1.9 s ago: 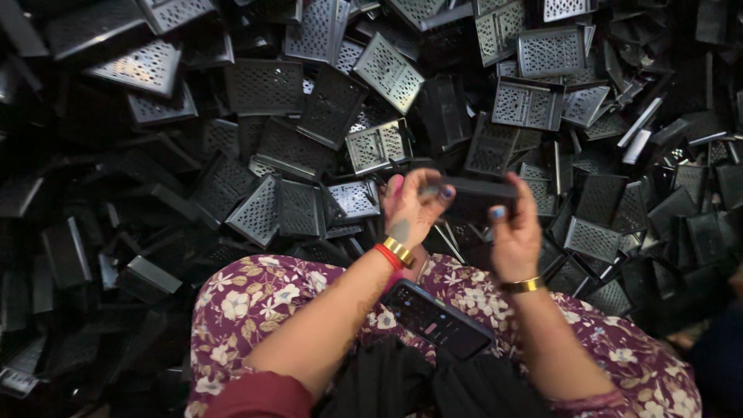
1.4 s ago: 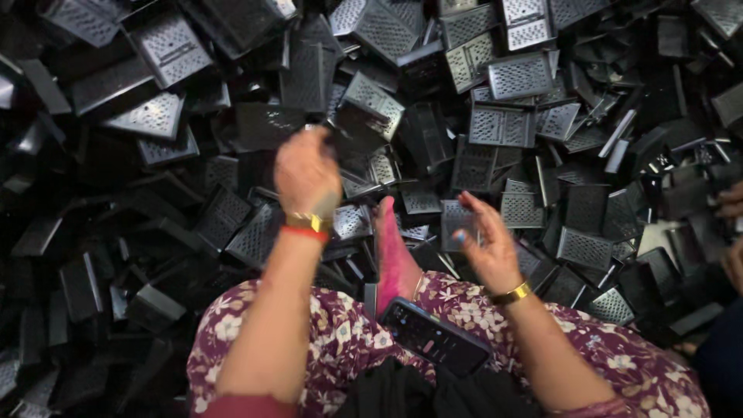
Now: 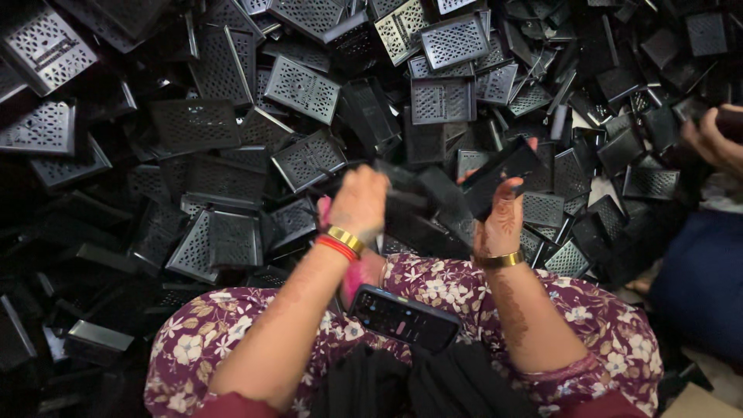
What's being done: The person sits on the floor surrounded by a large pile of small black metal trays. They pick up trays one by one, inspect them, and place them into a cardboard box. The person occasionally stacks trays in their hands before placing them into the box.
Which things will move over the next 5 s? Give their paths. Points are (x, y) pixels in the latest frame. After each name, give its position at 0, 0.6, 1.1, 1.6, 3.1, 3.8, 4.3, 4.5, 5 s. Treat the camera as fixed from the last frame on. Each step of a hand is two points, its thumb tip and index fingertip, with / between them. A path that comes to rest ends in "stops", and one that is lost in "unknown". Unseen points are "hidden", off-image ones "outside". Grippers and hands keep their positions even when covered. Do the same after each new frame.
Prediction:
black perforated tray: (500, 178) (433, 192) (415, 188) (404, 197) (424, 222) hidden hidden hidden hidden
black perforated tray: (398, 186) (414, 194) (406, 190) (398, 201) (424, 222) hidden hidden hidden hidden
black perforated tray: hidden hidden hidden hidden (393, 184) (411, 171) (405, 186) (391, 179) (400, 187)
black perforated tray: hidden hidden hidden hidden (445, 185) (449, 188) (447, 192) (469, 174) (439, 183)
left hand: (376, 200)/(380, 190) (415, 219)/(405, 170) (418, 221)/(391, 166) (396, 193)/(380, 162) (382, 172)/(375, 164) (409, 195)/(416, 173) (410, 188)/(407, 180) (409, 195)/(393, 166) (416, 202)/(388, 160)
right hand: (515, 188)/(516, 151) (433, 217)/(440, 167) (429, 206)/(426, 173) (407, 226)/(415, 198) (439, 198)/(451, 183) (432, 217)/(437, 183) (449, 214)/(439, 200) (457, 204)/(449, 189) (435, 210)/(437, 177)

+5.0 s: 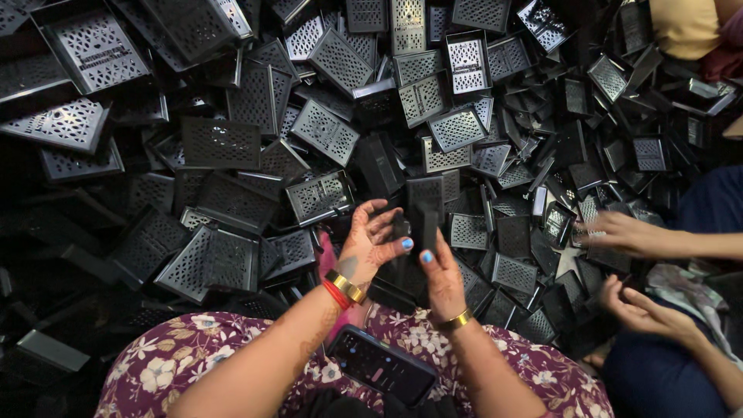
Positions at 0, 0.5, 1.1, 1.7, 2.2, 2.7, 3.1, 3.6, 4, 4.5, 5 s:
black perforated tray: (399, 231) (395, 239) (405, 242) (394, 292) (399, 320) stops
black perforated tray: (425, 232) (402, 243) (409, 239) (395, 290) (406, 299) (418, 307) hidden hidden hidden hidden hidden
black perforated tray: hidden hidden hidden hidden (398, 238) (392, 221) (422, 241) (417, 259) (423, 260) (432, 259) (436, 268)
black perforated tray: hidden hidden hidden hidden hidden (438, 235) (471, 264) (450, 257) (440, 261) (444, 259) (448, 264)
left hand: (406, 246)/(384, 204) (401, 242)/(382, 202) (392, 227)/(389, 208) (401, 252)/(396, 237) (421, 239)/(388, 189) (414, 217)/(383, 181) (426, 254)/(427, 211) (426, 258)/(436, 218) (432, 276)/(444, 220) (435, 279)/(448, 222) (439, 286)/(453, 228)
right hand: (422, 257)/(426, 227) (407, 265)/(409, 232) (406, 261)/(422, 236) (450, 222)/(462, 208) (413, 269)/(417, 253) (462, 248)/(457, 209) (483, 255)/(481, 228) (452, 287)/(460, 248) (444, 286)/(446, 257) (454, 290)/(454, 262) (466, 285)/(464, 257)

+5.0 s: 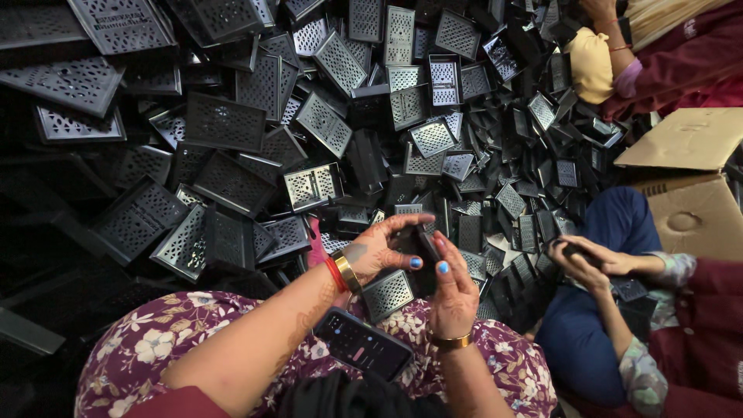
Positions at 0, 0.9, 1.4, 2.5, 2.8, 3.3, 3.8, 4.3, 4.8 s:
black perforated tray: (423, 247) (415, 246) (407, 232) (367, 262) (367, 262) (367, 262) hidden hidden hidden
black perforated tray: (427, 247) (417, 246) (407, 232) (367, 260) (367, 260) hidden hidden hidden hidden
black perforated tray: hidden hidden hidden (377, 201) (383, 204) (399, 230) (402, 232) (333, 277) (333, 277)
left hand: (418, 267)/(430, 218) (409, 245)/(411, 215) (398, 230)/(385, 212) (396, 207)/(373, 182) (395, 225)/(386, 184) (402, 254)/(408, 205) (398, 223)/(392, 212) (365, 225)/(350, 217) (368, 170)/(352, 145)
right hand: (440, 266)/(438, 243) (416, 273)/(432, 240) (437, 251)/(442, 232) (434, 236)/(430, 202) (425, 239)/(436, 206) (407, 256)/(411, 229) (406, 253)/(418, 237) (391, 232)/(399, 213) (384, 215)/(383, 201)

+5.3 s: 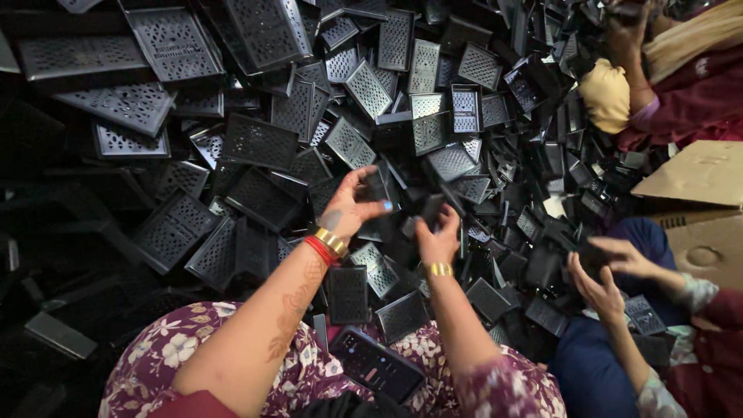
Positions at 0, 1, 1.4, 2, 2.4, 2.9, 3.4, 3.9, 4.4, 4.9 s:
black perforated tray: (377, 187) (414, 242) (419, 245) (380, 273) (351, 303) (351, 303) (351, 303) (351, 303) (351, 303) hidden
black perforated tray: (431, 214) (423, 246) (423, 245) (380, 273) (351, 303) (351, 303) (351, 303) (351, 303) (351, 303) hidden
black perforated tray: hidden hidden hidden hidden hidden (427, 216) (384, 192) (411, 240) (417, 247) (416, 235)
left hand: (391, 204)/(381, 166) (409, 258)/(423, 197) (408, 239)/(411, 203) (380, 181)/(374, 181) (378, 185)/(376, 179) (409, 246)/(416, 189) (389, 183)/(375, 148) (415, 256)/(417, 209) (414, 264)/(427, 211) (406, 228)/(403, 218)
right hand: (414, 217)/(446, 199) (422, 261)/(428, 235) (416, 264)/(435, 231) (403, 269)/(405, 257) (405, 224)/(399, 210) (442, 219)/(433, 215) (427, 244)/(434, 233) (413, 280)/(425, 246) (426, 272)/(430, 246) (427, 254)/(441, 233)

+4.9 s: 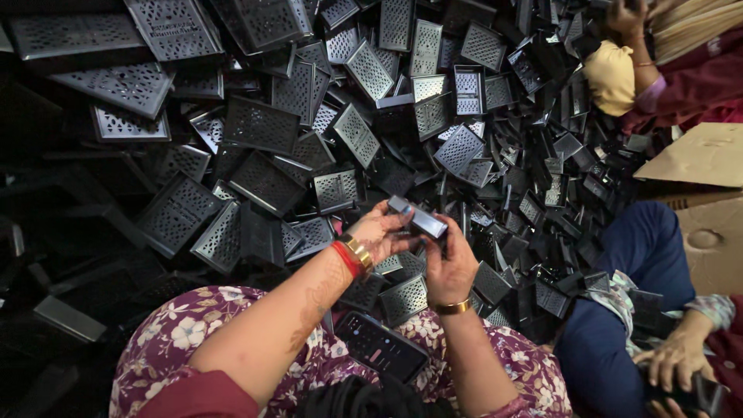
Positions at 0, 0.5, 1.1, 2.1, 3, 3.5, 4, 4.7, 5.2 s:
black perforated tray: (418, 218) (453, 255) (446, 253) (383, 229) hidden hidden hidden hidden hidden
black perforated tray: hidden hidden hidden hidden (379, 184) (395, 189) (418, 242) (427, 241) (424, 240)
left hand: (408, 211)/(405, 202) (452, 292)/(444, 248) (436, 281)/(437, 257) (383, 175)/(384, 166) (396, 180)/(372, 146) (397, 196)/(395, 165) (417, 238)/(430, 212) (416, 240)/(431, 204) (418, 251)/(437, 204)
right hand: (429, 236)/(443, 216) (498, 222)/(471, 232) (476, 230)/(461, 229) (414, 216)/(418, 206) (438, 174)/(440, 183) (437, 207)/(445, 202) (406, 281)/(425, 250) (442, 265)/(447, 226) (427, 270)/(434, 235)

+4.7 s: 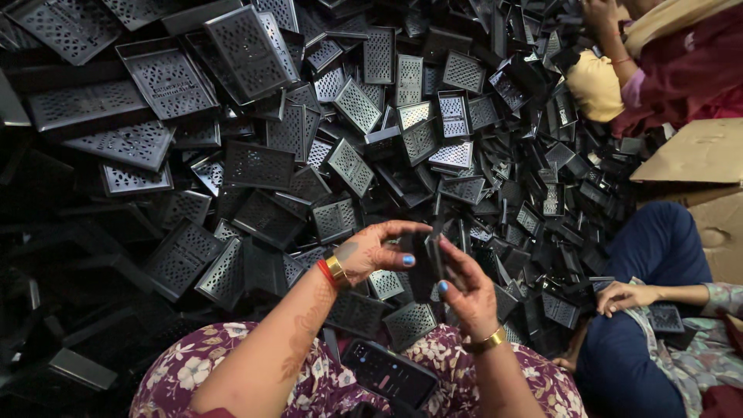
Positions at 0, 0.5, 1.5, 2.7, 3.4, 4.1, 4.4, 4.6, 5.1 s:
black perforated tray: (423, 260) (420, 260) (419, 255) (436, 243) hidden hidden hidden hidden hidden
black perforated tray: hidden hidden hidden hidden hidden (403, 269) (363, 230) (360, 222) (387, 231)
left hand: (411, 261)/(424, 224) (413, 271)/(429, 223) (415, 270)/(430, 222) (418, 244)/(408, 228) (379, 235)/(366, 224) (416, 254)/(413, 228) (355, 196)/(383, 199) (331, 187)/(369, 185) (387, 213)/(386, 194)
right hand: (439, 284)/(442, 244) (425, 290)/(429, 254) (431, 287)/(433, 254) (458, 254)/(467, 229) (421, 245)/(430, 227) (414, 264)/(409, 253) (455, 267)/(454, 262) (448, 274)/(457, 269) (443, 249)/(448, 243)

